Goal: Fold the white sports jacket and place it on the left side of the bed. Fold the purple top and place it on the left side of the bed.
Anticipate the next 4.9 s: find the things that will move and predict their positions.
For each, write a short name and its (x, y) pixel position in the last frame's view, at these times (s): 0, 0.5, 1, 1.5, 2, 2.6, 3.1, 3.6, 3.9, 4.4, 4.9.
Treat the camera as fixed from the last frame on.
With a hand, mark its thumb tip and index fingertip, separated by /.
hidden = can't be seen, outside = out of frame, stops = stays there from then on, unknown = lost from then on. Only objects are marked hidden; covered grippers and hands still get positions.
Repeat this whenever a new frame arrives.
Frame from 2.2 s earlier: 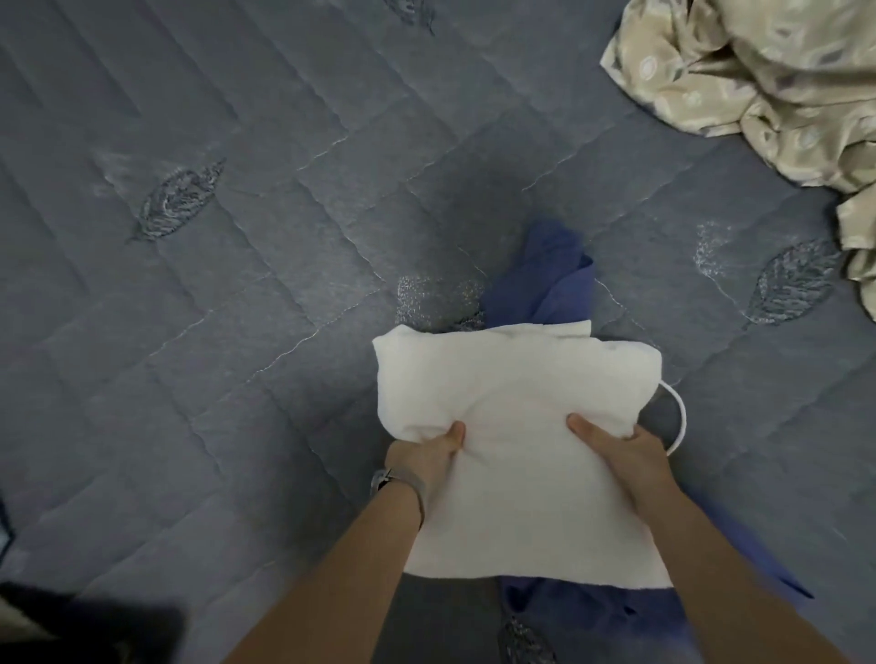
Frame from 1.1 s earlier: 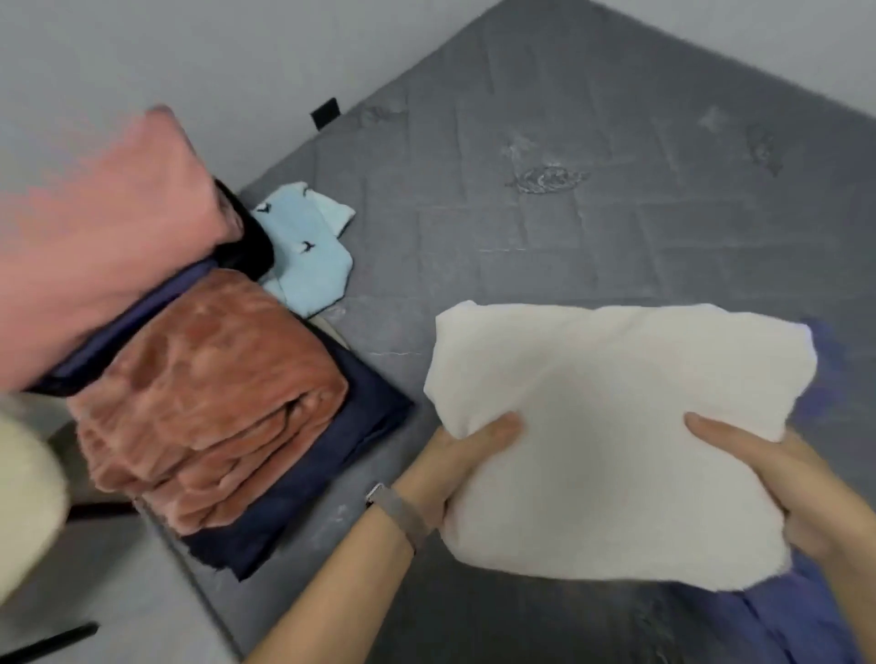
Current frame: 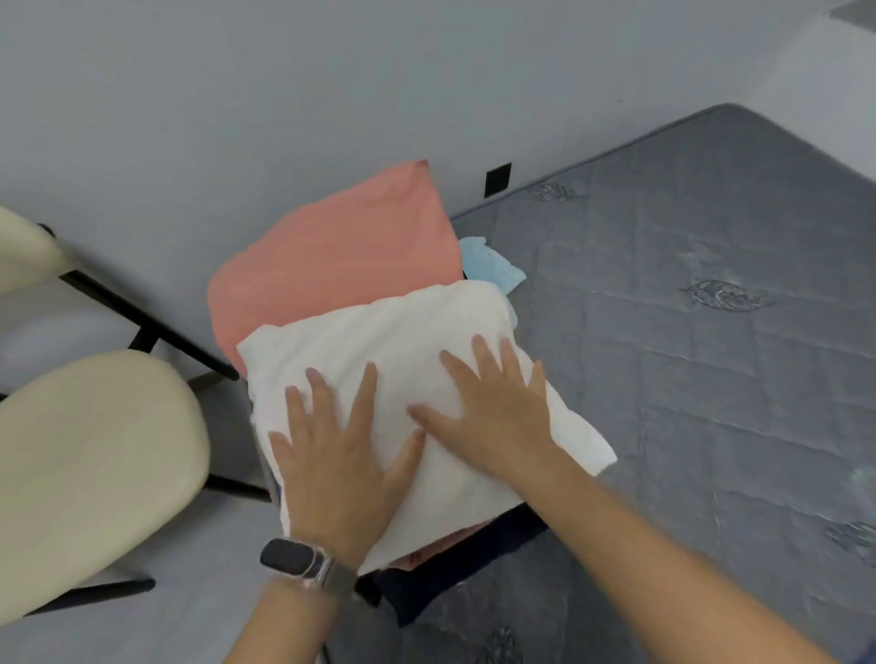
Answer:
left hand: (416, 425)/(366, 364) (463, 431)/(408, 371) outside outside outside unknown
right hand: (414, 399)/(445, 335) (596, 415)/(615, 362) outside outside outside unknown

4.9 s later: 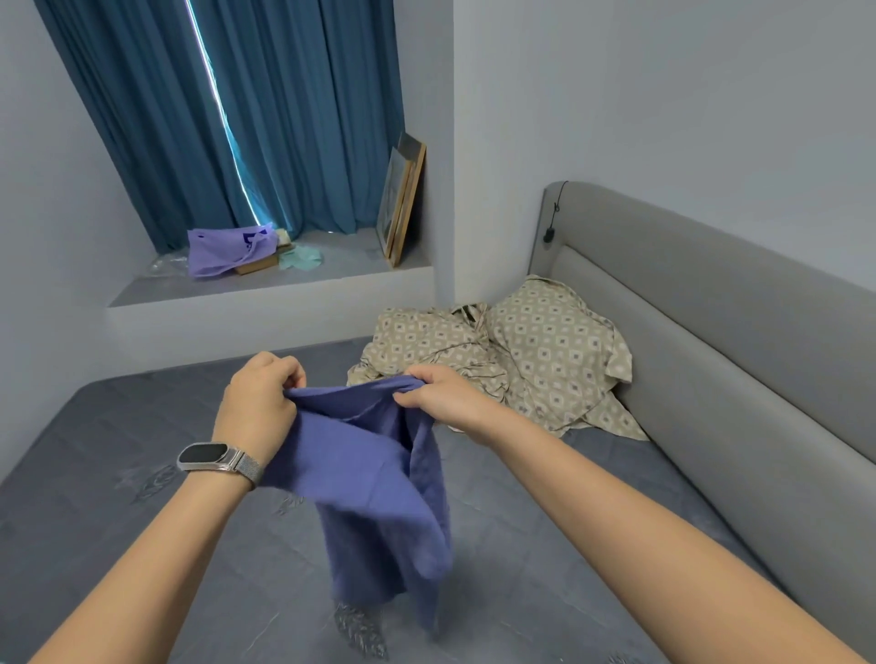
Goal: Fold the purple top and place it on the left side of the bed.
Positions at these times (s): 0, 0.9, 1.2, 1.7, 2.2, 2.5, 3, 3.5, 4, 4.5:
purple embroidered top: (376, 486) (392, 496) (376, 472) (361, 455) (362, 508) (352, 458) (351, 472) (351, 463) (329, 408) (367, 570)
left hand: (264, 400)/(294, 391) (287, 420)/(266, 422) (270, 371)/(275, 385) (277, 353)/(284, 372) (347, 351)/(378, 373) (319, 334)/(345, 351) (320, 462)/(303, 444) (278, 393)/(293, 377) (263, 400)/(275, 392) outside
right hand: (407, 396)/(408, 398) (460, 393)/(481, 378) (456, 341)/(459, 353) (444, 338)/(437, 346) (338, 390)/(330, 386) (374, 356)/(364, 329) (367, 362)/(348, 352) (390, 381)/(383, 356) (370, 374)/(377, 375) (414, 647)/(424, 657)

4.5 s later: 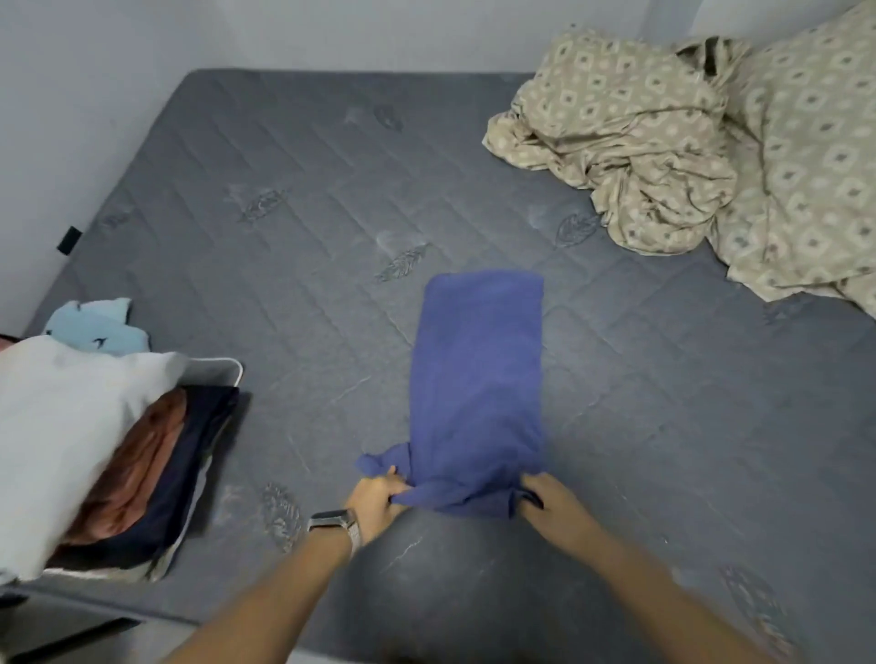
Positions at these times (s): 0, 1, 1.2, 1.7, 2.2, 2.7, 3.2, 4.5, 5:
purple embroidered top: (475, 394) (478, 348) (478, 348) (473, 353) (471, 360) (464, 360) (396, 390) hidden outside
left hand: (410, 496)/(406, 500) (479, 352)/(469, 322) (473, 360)/(466, 334) (439, 394)/(432, 418) (463, 392)/(461, 389) (404, 365)/(411, 364) (261, 316)/(283, 301) unknown
right hand: (515, 500)/(522, 507) (489, 348)/(506, 322) (490, 363)/(507, 335) (496, 323)/(528, 287) (473, 305)/(498, 305) (490, 288)/(488, 292) (546, 268)/(543, 259) unknown

